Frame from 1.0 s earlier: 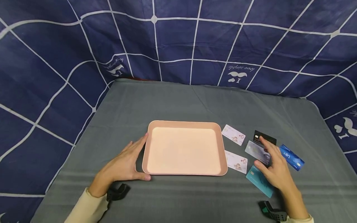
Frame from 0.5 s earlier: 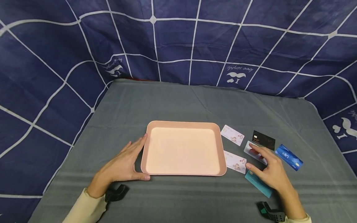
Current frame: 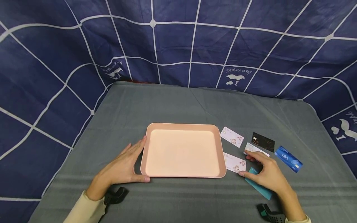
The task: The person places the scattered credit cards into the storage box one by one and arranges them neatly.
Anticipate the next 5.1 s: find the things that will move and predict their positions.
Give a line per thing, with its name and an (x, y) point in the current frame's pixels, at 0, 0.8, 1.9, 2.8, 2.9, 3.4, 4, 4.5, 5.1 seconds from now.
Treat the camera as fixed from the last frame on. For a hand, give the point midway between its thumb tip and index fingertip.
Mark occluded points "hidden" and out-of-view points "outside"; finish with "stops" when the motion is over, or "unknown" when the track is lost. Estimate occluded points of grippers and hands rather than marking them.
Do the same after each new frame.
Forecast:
pale pink floral VIP card: (235, 164) (235, 163) (235, 163) (236, 163) (237, 162) (240, 160) (244, 158) (243, 156) (234, 156)
right hand: (243, 165) (240, 170) (240, 170) (242, 169) (243, 169) (248, 167) (252, 166) (250, 164) (243, 164)

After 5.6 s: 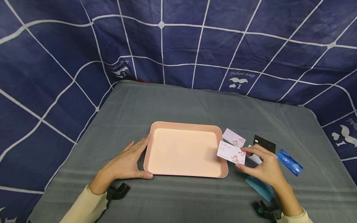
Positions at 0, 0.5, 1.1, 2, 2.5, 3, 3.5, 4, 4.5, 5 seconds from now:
pale pink floral VIP card: (231, 153) (225, 148) (218, 143) (208, 134) (200, 128) (193, 125) (186, 127) (179, 129) (174, 131) (170, 135)
right hand: (239, 161) (233, 155) (226, 148) (214, 138) (207, 132) (199, 129) (192, 131) (185, 133) (178, 134) (174, 138)

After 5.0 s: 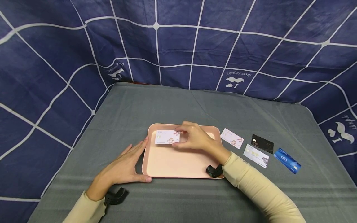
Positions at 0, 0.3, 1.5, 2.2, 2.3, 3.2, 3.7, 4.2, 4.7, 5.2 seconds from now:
right hand: (171, 139) (171, 140) (167, 140) (167, 140) (168, 140) (167, 139) (168, 141) (168, 139) (179, 132) (209, 122)

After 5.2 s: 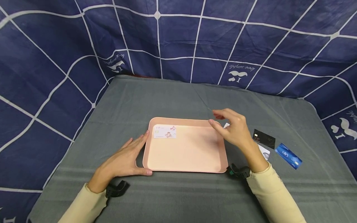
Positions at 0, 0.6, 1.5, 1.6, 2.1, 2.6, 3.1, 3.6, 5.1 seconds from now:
pale pink floral VIP card: (227, 126) (227, 126) (234, 132) stops
right hand: (211, 117) (236, 119) (238, 132) (238, 133) (239, 137) (239, 138) (239, 138) (239, 138) (242, 134)

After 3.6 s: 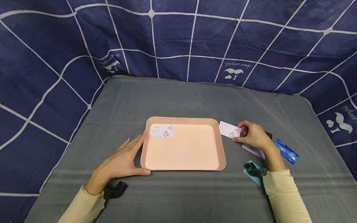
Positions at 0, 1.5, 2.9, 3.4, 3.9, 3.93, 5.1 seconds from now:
pale pink floral VIP card: (230, 130) (231, 128) (231, 122) (223, 125) (217, 127) (216, 127) (206, 126)
right hand: (236, 135) (239, 132) (239, 127) (231, 130) (224, 132) (224, 133) (212, 131)

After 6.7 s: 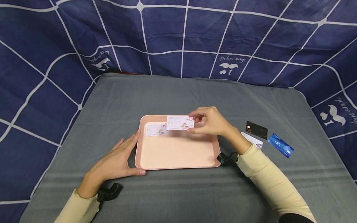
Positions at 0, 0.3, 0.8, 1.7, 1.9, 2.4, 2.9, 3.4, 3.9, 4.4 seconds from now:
right hand: (187, 125) (186, 127) (185, 128) (185, 132) (186, 132) (186, 133) (186, 132) (185, 131) (191, 125) (228, 130)

